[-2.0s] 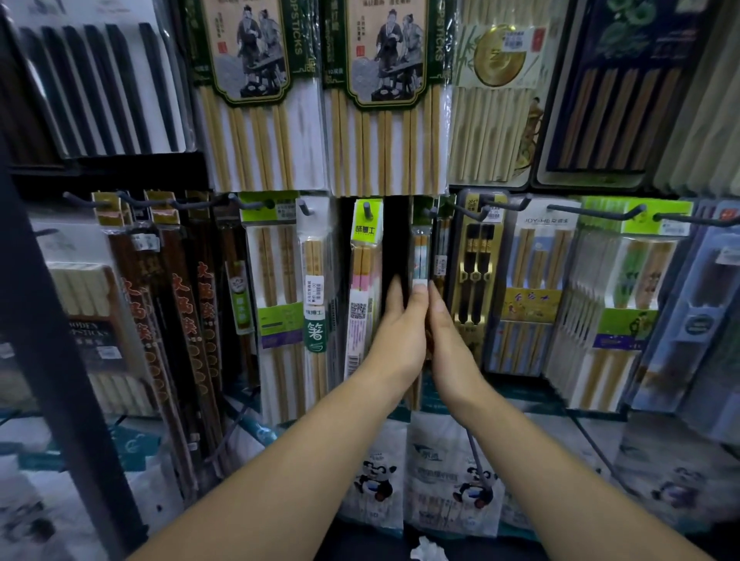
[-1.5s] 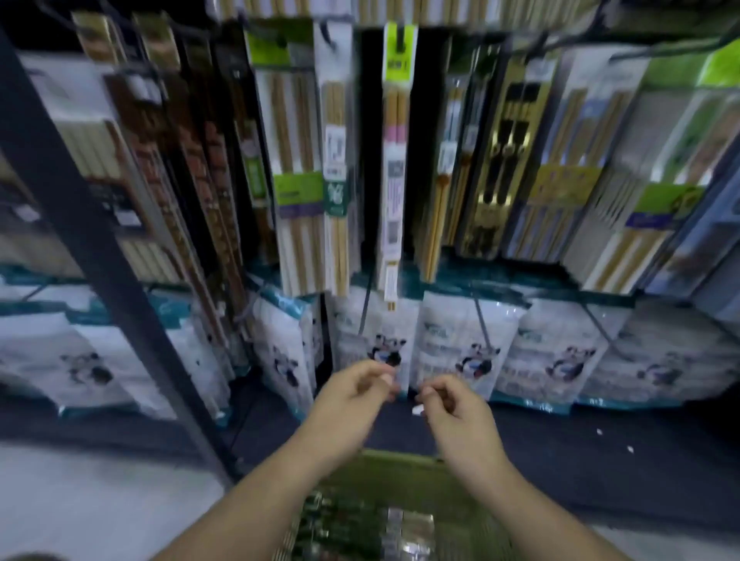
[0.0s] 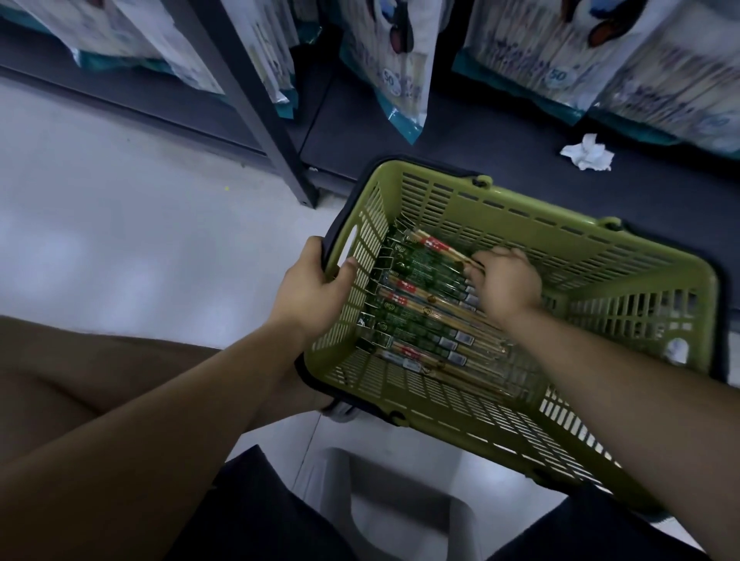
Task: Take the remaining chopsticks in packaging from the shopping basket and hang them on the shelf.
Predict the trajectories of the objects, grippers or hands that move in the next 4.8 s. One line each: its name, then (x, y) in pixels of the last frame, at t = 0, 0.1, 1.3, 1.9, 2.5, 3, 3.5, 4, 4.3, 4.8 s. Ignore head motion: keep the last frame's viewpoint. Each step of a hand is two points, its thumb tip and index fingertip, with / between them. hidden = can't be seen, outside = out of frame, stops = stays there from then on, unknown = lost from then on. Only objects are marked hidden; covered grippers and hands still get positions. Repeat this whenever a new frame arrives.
red-banded chopstick pack: (460, 257) (460, 247) (330, 265) (335, 266) (358, 272) (373, 273) (337, 256) (341, 247) (344, 252) (349, 250)
left hand: (351, 257)/(334, 265) (353, 258)/(337, 258) (350, 231)/(353, 245) (356, 232)/(356, 247) (379, 235)/(379, 240) (400, 228)/(402, 235) (365, 230)/(362, 237) (367, 222)/(363, 233) (371, 228)/(367, 238) (374, 230)/(371, 237)
right hand: (471, 265)/(478, 267) (470, 259)/(475, 265) (433, 374)/(437, 358) (433, 378)/(437, 374) (437, 286)/(446, 298) (383, 271)/(398, 275) (437, 338)/(443, 313) (450, 339)/(446, 310) (443, 345)/(443, 317) (450, 328)/(449, 325)

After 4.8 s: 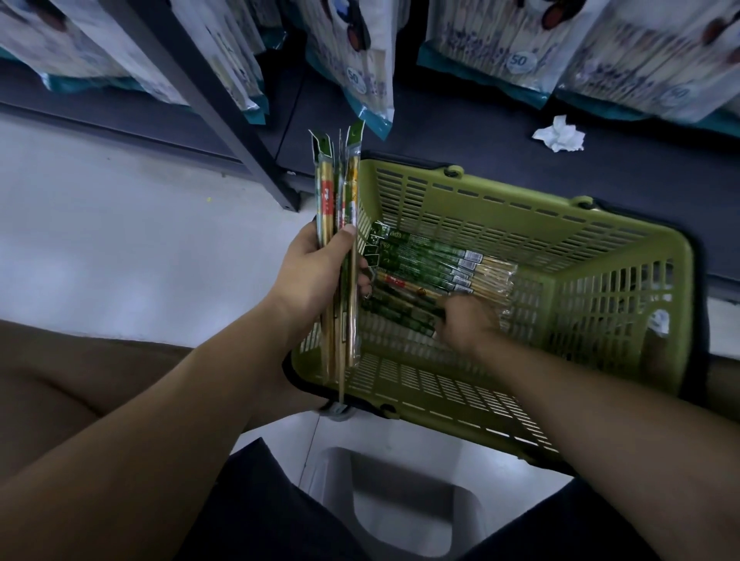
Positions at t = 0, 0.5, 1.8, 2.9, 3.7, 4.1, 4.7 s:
red-banded chopstick pack: (327, 249) (395, 251) hidden hidden hidden hidden hidden
left hand: (350, 227)/(348, 234) (412, 219)/(413, 211) unknown
right hand: (439, 318)/(438, 316) (418, 255)/(422, 229) unknown

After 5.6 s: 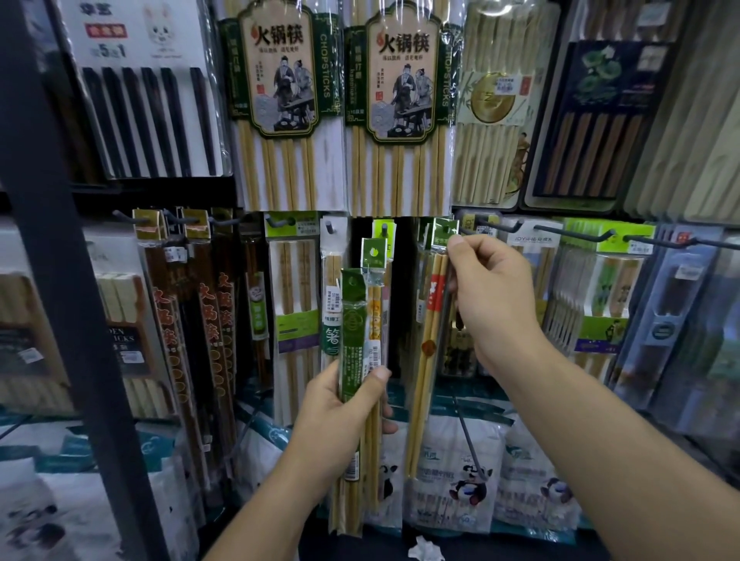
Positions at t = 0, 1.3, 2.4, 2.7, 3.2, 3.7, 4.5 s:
orange-patterned chopstick pack: (375, 364) (397, 359) (428, 327) (424, 345) hidden hidden hidden
blue-banded chopstick pack: hidden hidden (371, 380) (377, 375) (421, 348) (436, 346) (425, 346)
green-backed chopstick pack: (351, 399) (366, 390) (351, 398) (356, 396) (346, 393) (346, 399) (382, 394)
red-banded chopstick pack: hidden hidden hidden hidden (360, 392) (362, 397) (375, 388)
left hand: (383, 368)/(386, 378) (402, 382)/(404, 381) (390, 369)/(373, 340) (395, 373)/(393, 360) (374, 358)/(381, 376) (377, 363)/(391, 345) (388, 366)/(398, 367)
right hand: (455, 237)/(439, 258) (413, 275)/(405, 290) (442, 250)/(444, 271) (408, 278)/(397, 291) (445, 245)/(430, 261) (448, 233)/(442, 266) (406, 284)/(410, 318)

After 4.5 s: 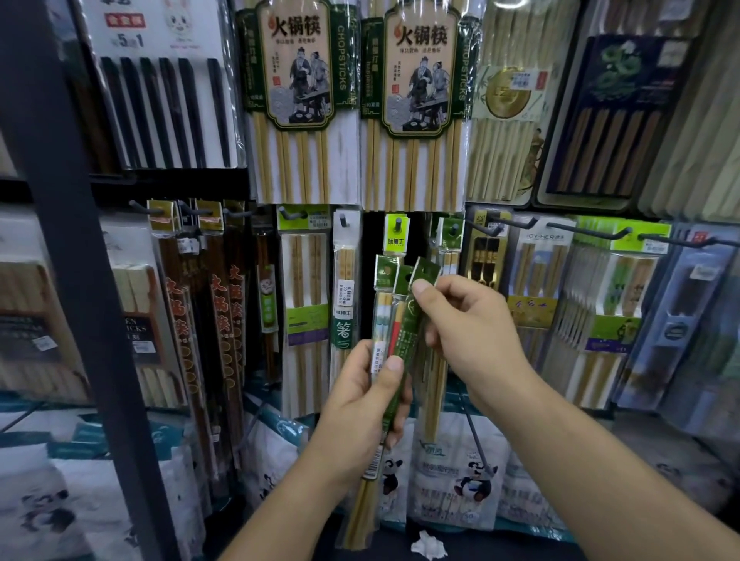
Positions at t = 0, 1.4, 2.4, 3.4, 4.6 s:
green-backed chopstick pack: (393, 387) (443, 337) (438, 351) hidden hidden
red-banded chopstick pack: (386, 382) (380, 390) (416, 351) (438, 331) hidden
blue-banded chopstick pack: (375, 387) (366, 384) (377, 374) (405, 367) (439, 342)
left hand: (401, 359)/(410, 361) (381, 351)/(402, 365) (389, 346)/(409, 352) (421, 350)/(440, 336) (443, 315)/(445, 306)
right hand: (420, 278)/(423, 313) (465, 232)/(483, 262) (452, 250)/(440, 263) (457, 260)/(442, 272) (473, 224)/(463, 259)

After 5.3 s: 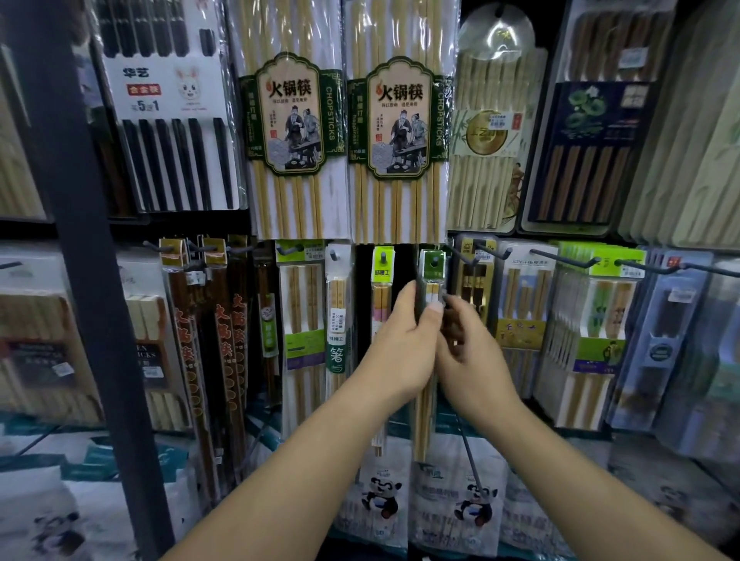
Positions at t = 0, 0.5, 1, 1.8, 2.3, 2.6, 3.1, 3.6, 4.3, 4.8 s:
left hand: (435, 299)/(424, 273) (426, 296)/(411, 270) (430, 320)/(412, 297) outside outside outside outside outside outside outside
right hand: (428, 324)/(439, 291) (409, 349)/(430, 303) (424, 365)/(443, 322) outside outside outside outside outside outside outside

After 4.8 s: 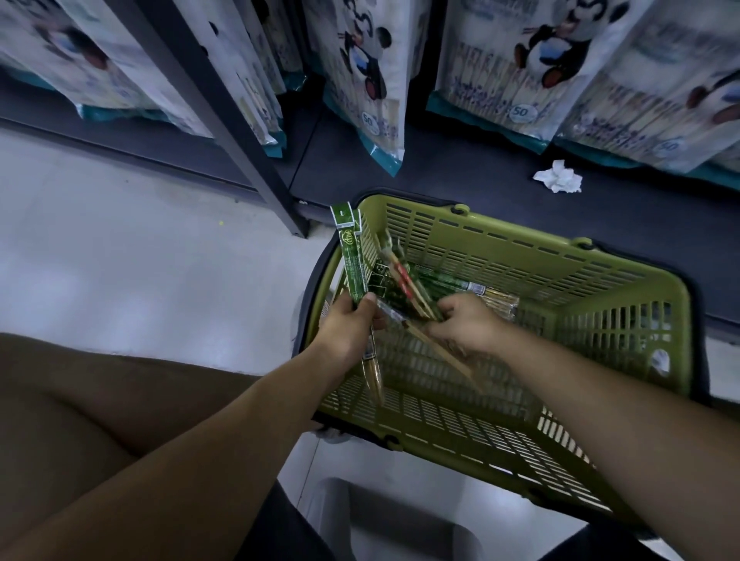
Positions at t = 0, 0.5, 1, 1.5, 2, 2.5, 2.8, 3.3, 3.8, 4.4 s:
bunch of green chopstick packs: (361, 303) (376, 305) (362, 288) (369, 284) (369, 286) (368, 286) (370, 287) (374, 289) (419, 280) hidden
red and green chopstick packs: (430, 312) (391, 298) (373, 283) (378, 283) (378, 284) (378, 285) (379, 286) (385, 288) hidden hidden
blue and green chopstick packs: hidden hidden hidden (433, 331) (434, 328) (435, 330) (435, 334) (446, 330) (444, 273) outside
left hand: (370, 291)/(377, 307) (383, 288)/(389, 293) (362, 276)/(370, 288) (370, 275)/(379, 284) (370, 277)/(380, 287) (370, 279)/(378, 289) (371, 278)/(379, 288) (400, 288)/(385, 277) (421, 240)/(440, 240) unknown
right hand: (425, 333)/(432, 331) (377, 318)/(401, 323) (414, 347)/(430, 303) (420, 341)/(430, 310) (431, 343)/(433, 325) (432, 345)/(436, 311) (433, 340)/(431, 313) (423, 333)/(425, 323) (416, 273)/(430, 251) unknown

